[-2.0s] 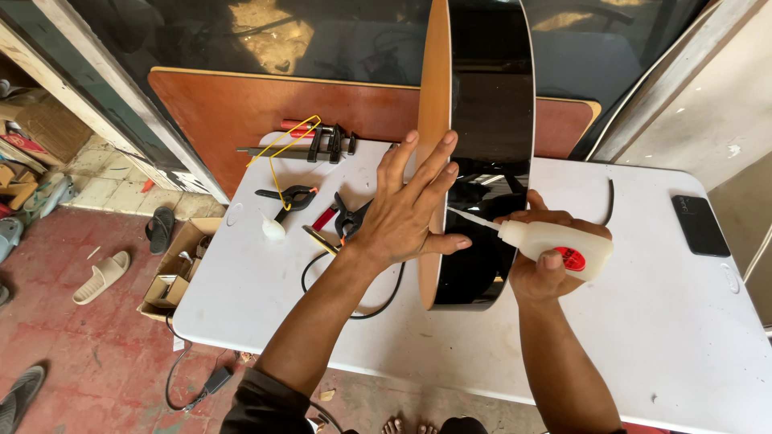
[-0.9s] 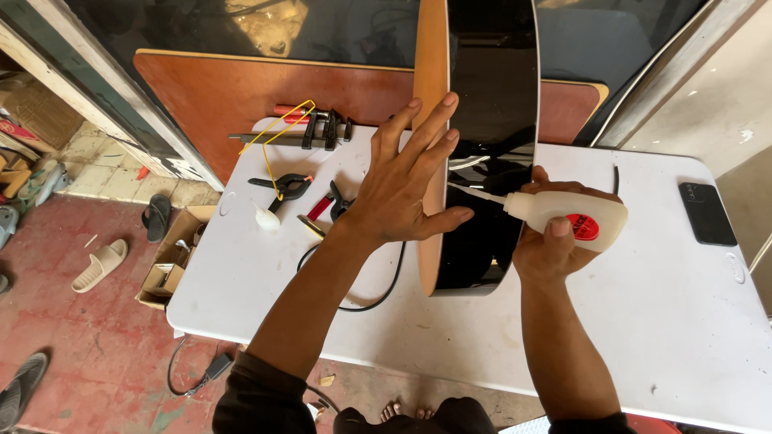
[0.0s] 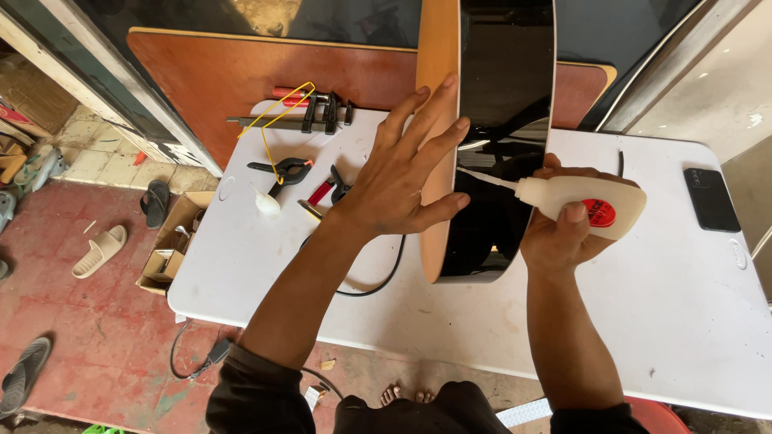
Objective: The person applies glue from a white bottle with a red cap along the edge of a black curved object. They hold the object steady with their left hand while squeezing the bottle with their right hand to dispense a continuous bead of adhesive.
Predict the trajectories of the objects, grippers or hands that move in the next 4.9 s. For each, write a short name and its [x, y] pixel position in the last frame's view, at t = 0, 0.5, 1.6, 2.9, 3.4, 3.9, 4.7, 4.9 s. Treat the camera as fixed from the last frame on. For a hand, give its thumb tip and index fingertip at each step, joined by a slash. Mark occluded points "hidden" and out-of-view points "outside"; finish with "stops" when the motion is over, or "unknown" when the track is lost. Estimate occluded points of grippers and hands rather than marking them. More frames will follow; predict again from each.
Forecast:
white glue bottle with red label: [583, 204] [580, 203] [578, 203] [572, 214] [572, 217] [569, 214] stops
left hand: [471, 195]/[467, 122] [464, 198]/[452, 132] [450, 203]/[448, 177] [449, 206]/[445, 196] [449, 204]/[445, 194] [454, 207]/[445, 192] [455, 215]/[443, 193] [456, 216]/[443, 191]
right hand: [575, 198]/[600, 180] [572, 200]/[589, 177] [569, 201]/[591, 180] [560, 207]/[593, 192] [558, 211]/[594, 198] [558, 209]/[586, 192] [550, 214]/[579, 196] [552, 215]/[581, 197]

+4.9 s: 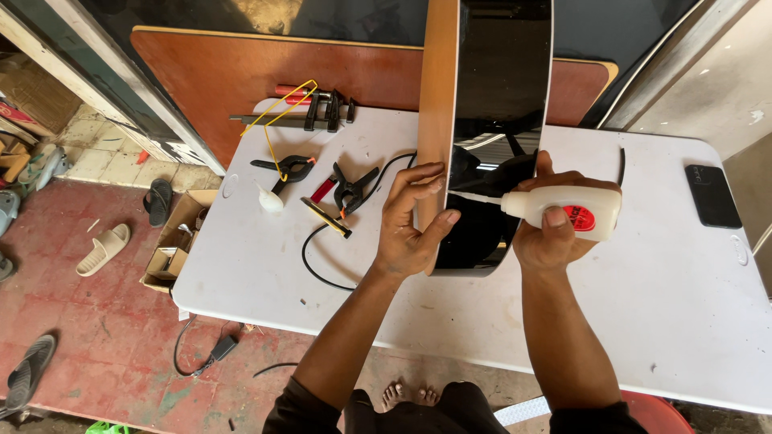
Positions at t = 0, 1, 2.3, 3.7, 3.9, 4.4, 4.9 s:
white glue bottle with red label: [564, 210] [559, 217] [594, 217] [582, 255] [582, 253] [575, 247] [613, 241]
black and tan guitar body: [486, 123] [486, 125] [501, 138] [502, 139] [499, 140] [496, 139] [521, 139]
left hand: [457, 210]/[445, 185] [458, 216]/[445, 180] [459, 240]/[455, 205] [462, 244]/[448, 187] [459, 246]/[455, 194] [452, 249]/[452, 206] [473, 247]/[478, 209]
right hand: [552, 209]/[580, 191] [545, 216]/[570, 199] [601, 219]/[587, 203] [575, 259]/[596, 239] [574, 260]/[593, 240] [572, 250]/[588, 221] [610, 243]/[624, 218]

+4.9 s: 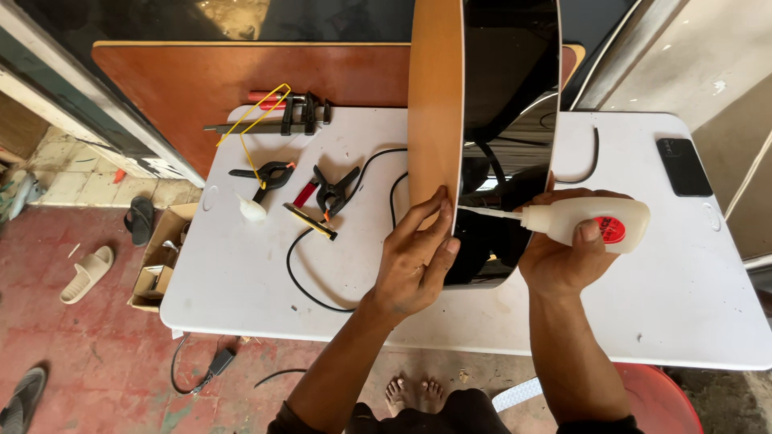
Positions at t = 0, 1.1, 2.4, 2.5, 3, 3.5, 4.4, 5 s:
white glue bottle with red label: [586, 222] [574, 243] [566, 240] [565, 239] [566, 236] [563, 237] [561, 232] [574, 219]
left hand: [451, 241]/[452, 203] [460, 222]/[453, 176] [451, 221]/[445, 181] [450, 222]/[443, 181] [458, 229]/[442, 187] [454, 231]/[442, 192] [457, 226]/[447, 182] [459, 225]/[443, 192]
right hand: [583, 224]/[594, 198] [564, 250]/[592, 230] [556, 233]/[582, 217] [555, 234]/[581, 216] [556, 231]/[582, 213] [552, 232]/[576, 215] [550, 234]/[577, 216] [574, 225]/[587, 203]

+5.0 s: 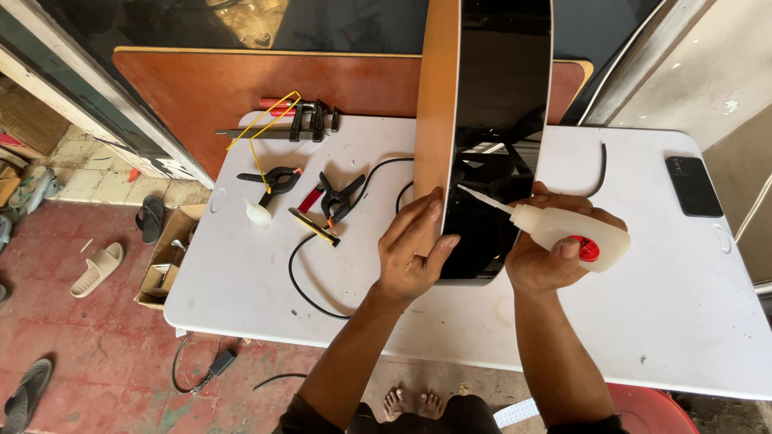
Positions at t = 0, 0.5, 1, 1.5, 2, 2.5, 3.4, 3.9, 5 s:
white glue bottle with red label: [571, 234] [572, 227] [573, 226] [573, 226] [570, 226] [570, 224] [580, 214] [575, 212] [593, 238]
black and tan guitar body: [482, 133] [484, 131] [485, 130] [486, 130] [483, 130] [484, 131] [485, 131] [484, 132] [504, 140]
left hand: [456, 235]/[441, 202] [452, 242]/[448, 223] [457, 240]/[453, 216] [457, 240]/[450, 214] [454, 238]/[429, 205] [453, 233]/[442, 206] [453, 211]/[445, 200] [448, 225]/[437, 206] [461, 230]/[459, 199]
right hand: [570, 241]/[584, 219] [569, 231]/[585, 212] [572, 227]/[590, 209] [569, 230]/[587, 212] [569, 228]/[585, 211] [571, 222]/[582, 205] [594, 220]/[585, 192] [585, 219]/[584, 193] [600, 244]/[605, 217]

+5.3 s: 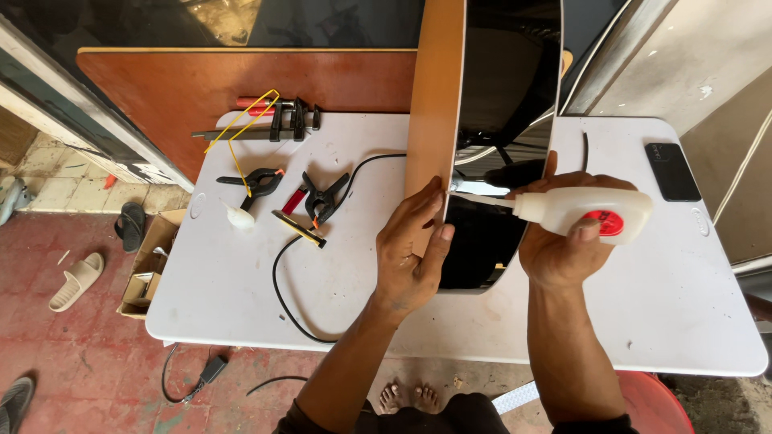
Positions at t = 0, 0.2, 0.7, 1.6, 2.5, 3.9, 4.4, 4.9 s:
white glue bottle with red label: [584, 212] [560, 234] [542, 226] [558, 220] [565, 238] [561, 257] [563, 251] [559, 234]
black and tan guitar body: [484, 133] [480, 131] [469, 126] [470, 125] [475, 125] [482, 122] [482, 122] [480, 113]
left hand: [448, 226]/[442, 197] [436, 223]/[431, 187] [431, 214]/[423, 174] [438, 212]/[426, 169] [460, 229]/[454, 136] [465, 239]/[461, 166] [465, 236]/[455, 168] [470, 224]/[465, 130]
right hand: [587, 220]/[593, 191] [557, 244]/[573, 216] [538, 237]/[554, 208] [549, 230]/[572, 202] [558, 239]/[592, 215] [551, 271]/[581, 242] [558, 264]/[587, 237] [553, 249]/[581, 223]

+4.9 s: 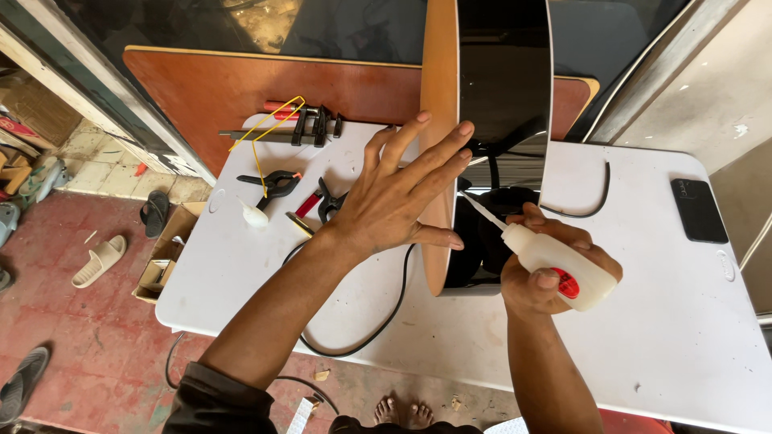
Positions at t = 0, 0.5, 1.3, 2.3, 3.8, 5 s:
white glue bottle with red label: [560, 265] [563, 267] [560, 268] [595, 251] [597, 240] [597, 253]
black and tan guitar body: [489, 137] [491, 137] [490, 138] [489, 136] [489, 140] [489, 153]
left hand: [471, 246]/[473, 152] [475, 257]/[471, 159] [478, 256]/[474, 160] [477, 255]/[457, 191] [468, 239]/[458, 177] [467, 218]/[453, 216]
right hand: [552, 280]/[584, 256] [553, 272]/[589, 254] [550, 272]/[587, 255] [597, 251]/[602, 233] [611, 245]/[601, 215] [617, 259]/[596, 232]

